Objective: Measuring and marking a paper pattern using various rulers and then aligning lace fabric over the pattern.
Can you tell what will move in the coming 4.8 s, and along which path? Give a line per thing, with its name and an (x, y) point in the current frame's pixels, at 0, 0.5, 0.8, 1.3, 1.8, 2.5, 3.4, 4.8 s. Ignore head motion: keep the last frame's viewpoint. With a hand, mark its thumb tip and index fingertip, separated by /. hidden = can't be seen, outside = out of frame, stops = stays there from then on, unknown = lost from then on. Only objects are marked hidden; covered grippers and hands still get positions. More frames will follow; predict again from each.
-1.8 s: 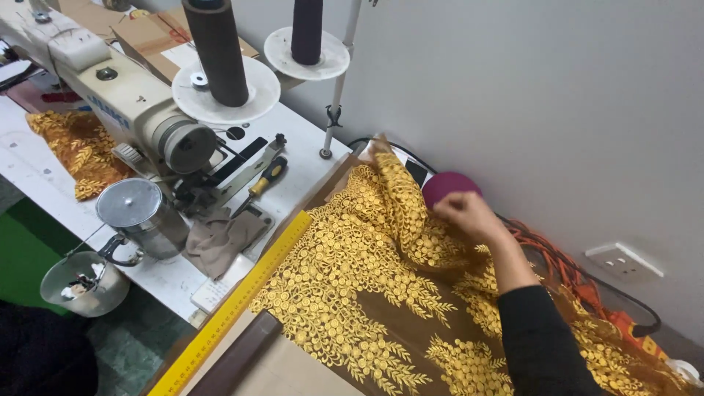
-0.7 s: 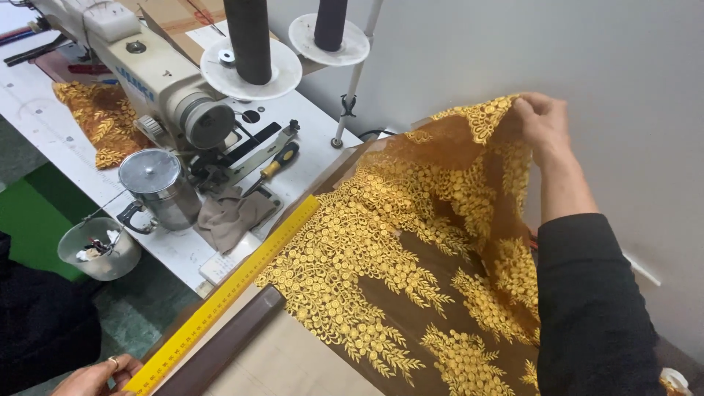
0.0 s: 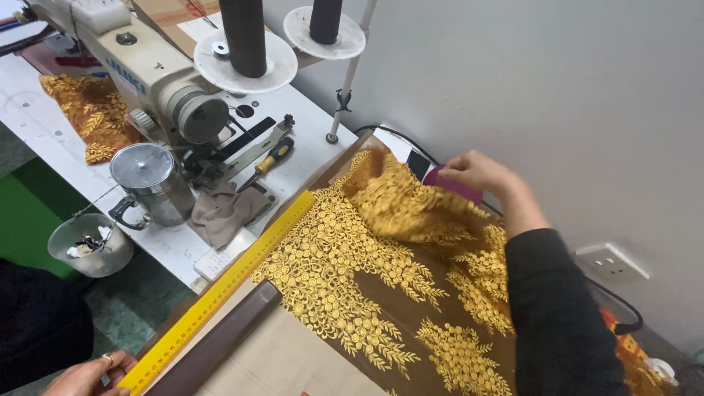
gold-embroidered brown lace fabric: (429, 291) (425, 293) (449, 270) (465, 254) (463, 248) (459, 239) (439, 263) (494, 361)
long yellow ruler: (211, 299) (209, 304) (208, 305) (194, 319) (190, 322) (206, 310) (190, 324) (199, 314)
left hand: (139, 381)/(141, 375) (124, 391)/(137, 378) (127, 390)/(136, 378) (131, 387)/(139, 373) (131, 388)/(135, 375) (132, 387)/(140, 375) stops
right hand: (438, 175)/(437, 183) (422, 176)/(419, 177) (556, 70)/(563, 71) (562, 63)/(566, 63) unknown

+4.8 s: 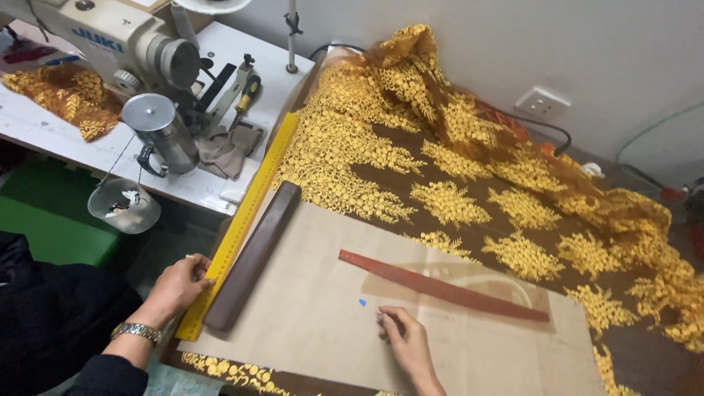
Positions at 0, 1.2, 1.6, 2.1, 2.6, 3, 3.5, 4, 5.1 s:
gold-embroidered brown lace fabric: (462, 181) (462, 181) (462, 181) (462, 181) (462, 181) (462, 181) (462, 181) (462, 181) (446, 171)
long yellow ruler: (242, 220) (236, 242) (325, 233) (323, 222) (413, 218) (395, 223) (396, 217) (392, 267) (344, 221)
left hand: (211, 281)/(212, 271) (195, 335)/(201, 320) (306, 351)/(306, 338) (361, 343)/(351, 337) (356, 276)/(339, 253) (361, 231)/(332, 211) (367, 236)/(340, 214) (330, 223)/(323, 198) (337, 184)/(356, 164)
right hand: (386, 318)/(379, 312) (361, 336)/(354, 332) (306, 337)/(304, 327) (357, 368)/(371, 323) (464, 299)/(471, 272) (465, 270)/(461, 245) (462, 264)/(460, 239) (460, 283)/(456, 261) (357, 205)/(353, 177)

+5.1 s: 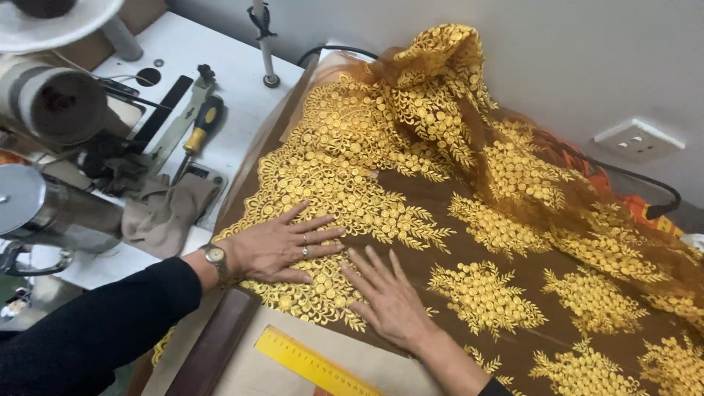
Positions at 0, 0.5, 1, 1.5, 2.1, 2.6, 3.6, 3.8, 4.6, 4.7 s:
left hand: (314, 282)/(346, 247) (336, 220)/(346, 185) (341, 208)/(354, 176) (354, 226)/(367, 193) (352, 167)/(358, 156) (351, 168)/(361, 145) (341, 212)/(349, 176) (345, 213)/(351, 178) (360, 230)/(374, 194) (364, 228)/(376, 192)
right hand: (347, 305)/(341, 264) (403, 227)/(406, 199) (403, 195)/(405, 170) (380, 225)/(378, 194) (410, 177)/(397, 170) (414, 186)/(401, 168) (444, 222)/(453, 197) (446, 219)/(452, 195) (442, 267)/(446, 235) (488, 251)/(494, 225)

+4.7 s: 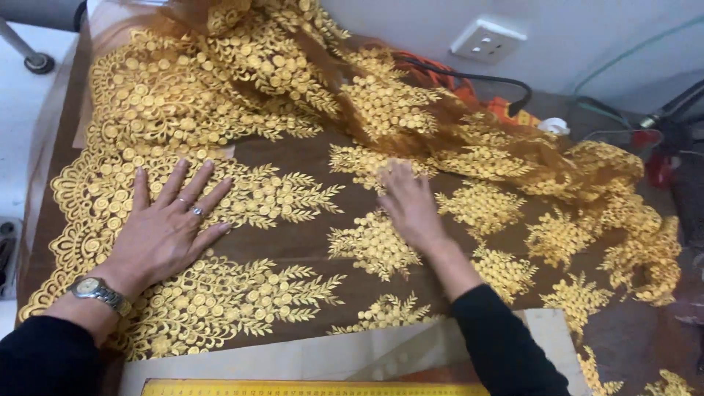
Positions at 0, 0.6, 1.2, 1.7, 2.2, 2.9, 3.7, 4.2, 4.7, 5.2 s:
gold-embroidered brown lace fabric: (380, 198) (383, 194) (374, 191) (367, 192) (365, 197) (379, 200) (401, 204) (406, 208) (384, 203) (384, 203)
long yellow ruler: (319, 390) (319, 390) (319, 390) (319, 390) (319, 390) (319, 390) (319, 390) (319, 390) (319, 390) (321, 375)
left hand: (228, 225)/(231, 177) (271, 241)/(268, 198) (386, 250)/(369, 211) (392, 248)/(369, 209) (428, 230)/(409, 197) (451, 238)/(442, 203) (502, 241)/(496, 210) (501, 241)/(496, 209) (497, 267)/(504, 228) outside
right hand: (377, 198)/(377, 168) (369, 259)/(364, 225) (371, 235)/(361, 205) (423, 222)/(416, 194) (477, 203)/(471, 182) (509, 234)/(506, 209) (556, 225)/(553, 207) (571, 258)/(568, 237) (612, 321)/(607, 309) outside/(468, 379)

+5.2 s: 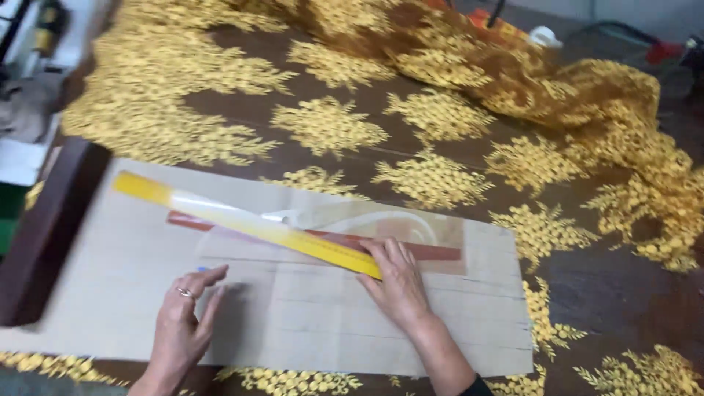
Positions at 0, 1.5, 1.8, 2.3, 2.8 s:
long yellow ruler: (251, 224) (684, 260) (677, 256) (669, 280) (669, 280)
clear plastic French curve ruler: (336, 240) (328, 218) (317, 225) (326, 234) (337, 231)
left hand: (225, 290)/(228, 269) (299, 248)/(297, 197) (301, 249)/(290, 205) (293, 266)/(280, 218) (284, 265)/(287, 225)
right hand: (361, 275)/(361, 243) (640, 352)/(664, 356) (633, 324)/(652, 321) (466, 254)/(472, 244) (458, 251)/(455, 252)

